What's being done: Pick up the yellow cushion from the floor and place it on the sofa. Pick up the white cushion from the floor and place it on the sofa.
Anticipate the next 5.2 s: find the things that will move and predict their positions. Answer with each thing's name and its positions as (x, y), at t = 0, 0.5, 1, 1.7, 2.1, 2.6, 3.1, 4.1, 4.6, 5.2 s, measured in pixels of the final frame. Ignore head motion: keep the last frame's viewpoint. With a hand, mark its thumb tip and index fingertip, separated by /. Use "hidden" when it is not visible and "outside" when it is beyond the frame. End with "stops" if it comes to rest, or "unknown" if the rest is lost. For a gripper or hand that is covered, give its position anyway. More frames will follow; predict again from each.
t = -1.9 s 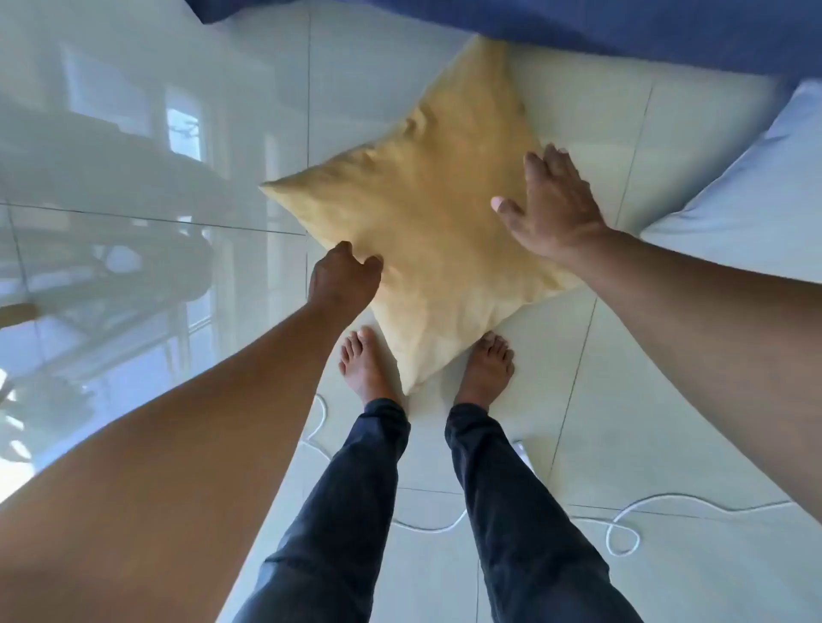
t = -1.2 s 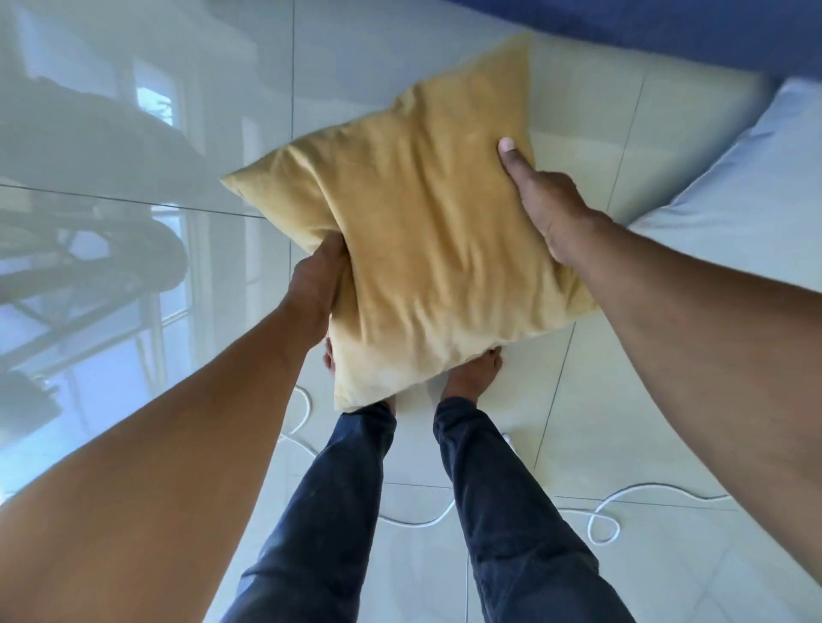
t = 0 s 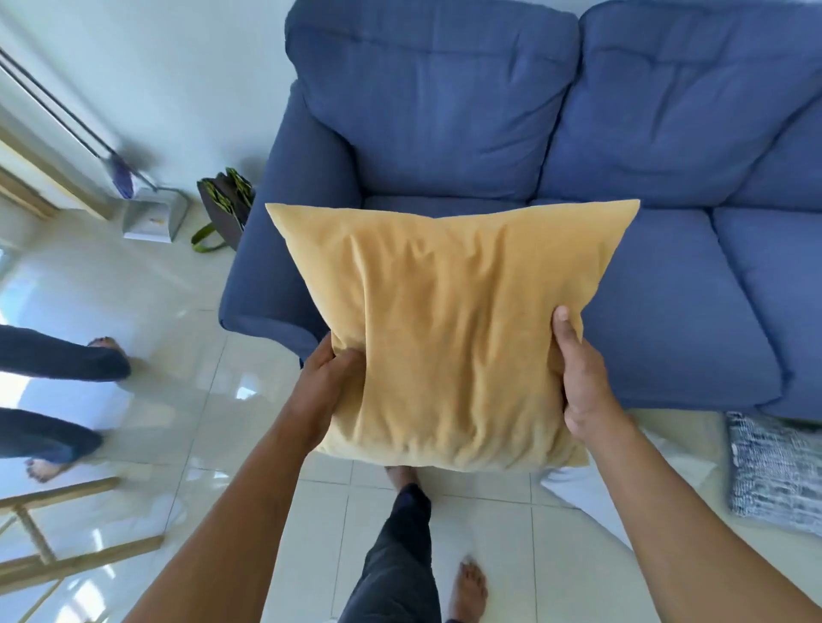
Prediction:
yellow cushion: (455, 334) (451, 232) (449, 200) (448, 201) (443, 205) (439, 206) (420, 199) stops
left hand: (362, 351)/(373, 322) (357, 205)/(364, 188) (383, 124)/(377, 124) (390, 134)/(378, 132) (366, 69)/(368, 76) (358, 64)/(347, 84) (454, 129)/(434, 127) (725, 352)/(728, 302) (819, 453)/(814, 410) (693, 436)/(684, 412)
right hand: (554, 298)/(529, 306) (531, 131)/(522, 166) (514, 64)/(509, 102) (485, 121)/(497, 131) (520, 74)/(522, 72) (533, 74)/(533, 88) (518, 127)/(537, 129) (791, 414)/outside outside (749, 476)/(774, 495)

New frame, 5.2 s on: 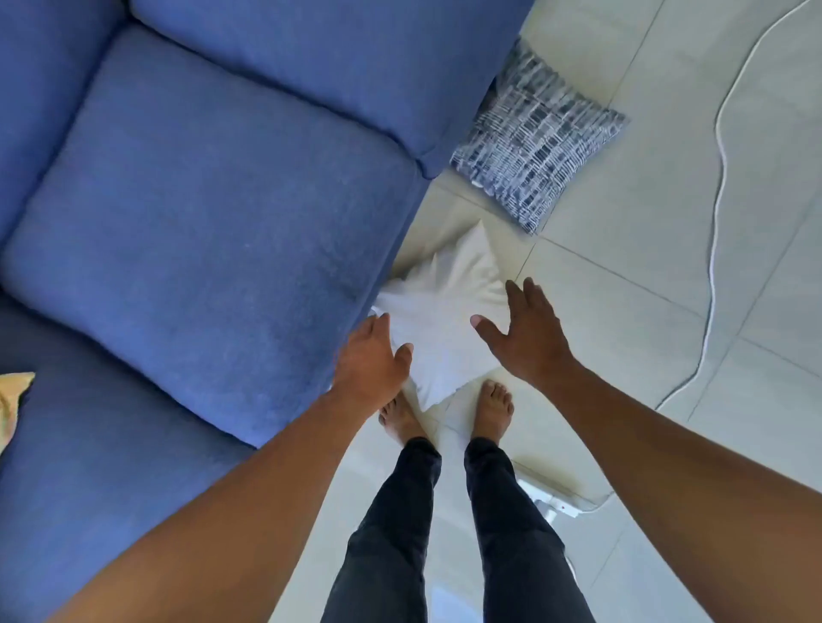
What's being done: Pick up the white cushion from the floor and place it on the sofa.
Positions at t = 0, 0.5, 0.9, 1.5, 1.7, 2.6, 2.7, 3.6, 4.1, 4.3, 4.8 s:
white cushion: (443, 315) (443, 315) (464, 315) (536, 309) (531, 259) (81, 126) (51, 133) (20, 111) outside (16, 125) (10, 147)
left hand: (405, 341)/(380, 313) (408, 319)/(380, 322) (441, 311)/(429, 322) (485, 298)/(468, 295) (459, 262)/(454, 259) outside outside outside outside outside outside
right hand: (475, 313)/(511, 280) (469, 287)/(496, 276) (480, 280)/(500, 294) (604, 247)/(600, 267) (676, 162)/(642, 188) outside outside outside outside outside outside

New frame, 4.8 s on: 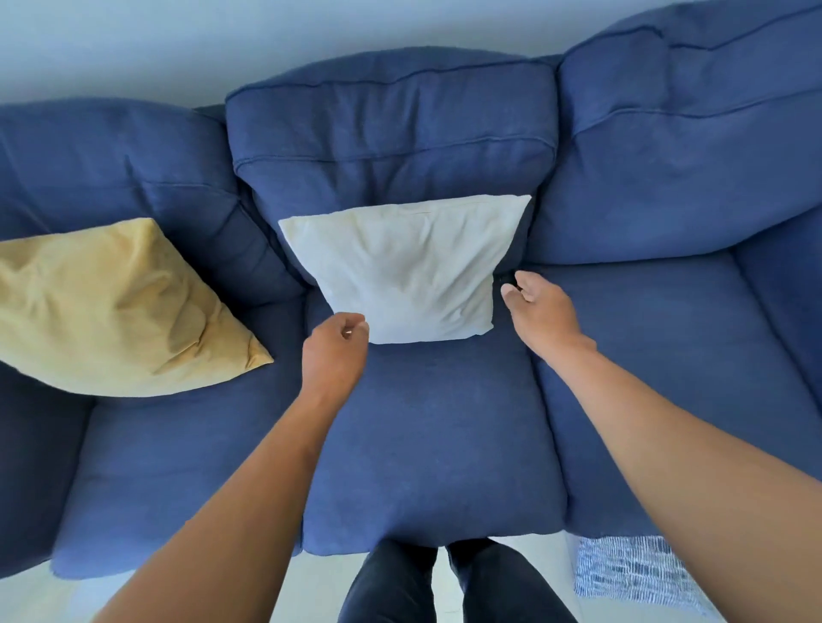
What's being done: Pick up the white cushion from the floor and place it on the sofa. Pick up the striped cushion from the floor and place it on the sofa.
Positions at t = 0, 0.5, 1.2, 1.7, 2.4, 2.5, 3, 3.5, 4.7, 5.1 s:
black-and-white striped cushion: (632, 569) (632, 569) (632, 569) (632, 569) (632, 569) (632, 569) (646, 541) outside outside (813, 361)
left hand: (360, 327)/(366, 322) (524, 457)/(504, 394) outside outside (751, 609)/(743, 563) (717, 576)/(707, 539) (672, 525)/(645, 509) (765, 610)/(744, 595) outside (821, 370)/(801, 342)
right hand: (512, 292)/(521, 285) (609, 473)/(645, 437) outside outside outside (728, 622)/outside (692, 581)/(669, 590) outside outside outside

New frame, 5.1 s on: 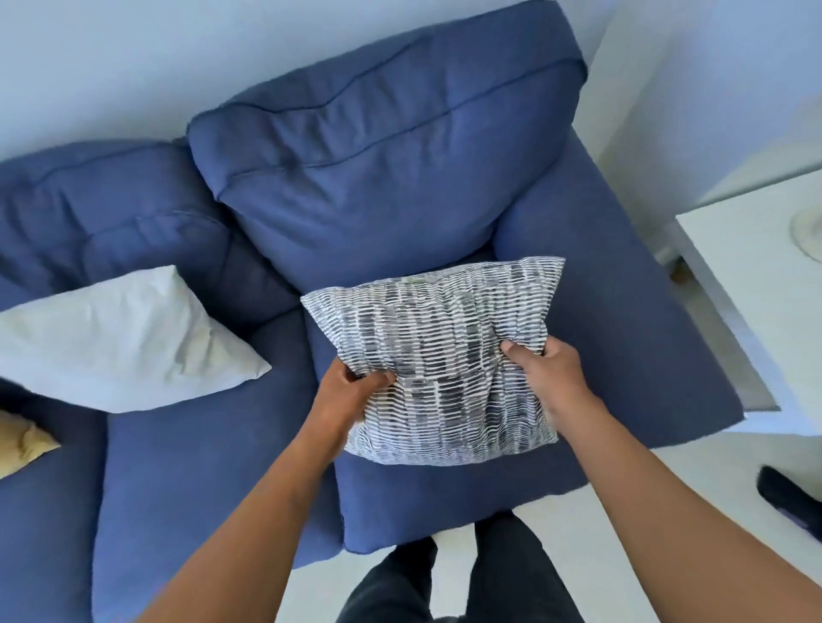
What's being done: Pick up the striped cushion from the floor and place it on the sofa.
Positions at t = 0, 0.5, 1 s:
black-and-white striped cushion: (439, 362) (413, 277) (404, 265)
left hand: (391, 381)/(383, 358) (377, 303)/(349, 284) (328, 255)/(316, 264)
right hand: (503, 347)/(505, 338) (464, 271)/(464, 251) (462, 208)/(468, 206)

